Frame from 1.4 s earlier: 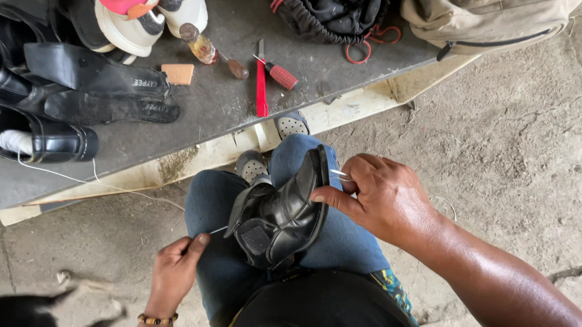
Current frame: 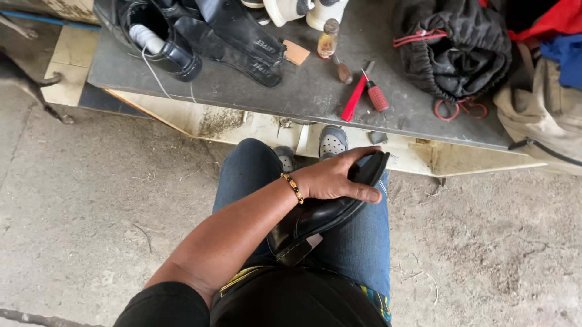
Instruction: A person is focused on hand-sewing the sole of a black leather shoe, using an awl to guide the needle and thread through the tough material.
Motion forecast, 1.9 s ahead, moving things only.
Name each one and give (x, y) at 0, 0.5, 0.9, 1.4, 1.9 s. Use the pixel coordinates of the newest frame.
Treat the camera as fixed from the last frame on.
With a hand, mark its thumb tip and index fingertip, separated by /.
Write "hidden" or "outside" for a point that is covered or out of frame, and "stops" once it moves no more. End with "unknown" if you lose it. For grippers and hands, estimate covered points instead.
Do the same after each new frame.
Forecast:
black leather shoe: (326, 211) (342, 212) (338, 211) (345, 201) (363, 195)
white sewing thread: (383, 188) (390, 184) (396, 181) (404, 177) (416, 179)
left hand: (380, 210)/(380, 157) (391, 220)/(399, 156) (386, 210)/(394, 157) (385, 189)/(402, 160) (393, 185)/(409, 161)

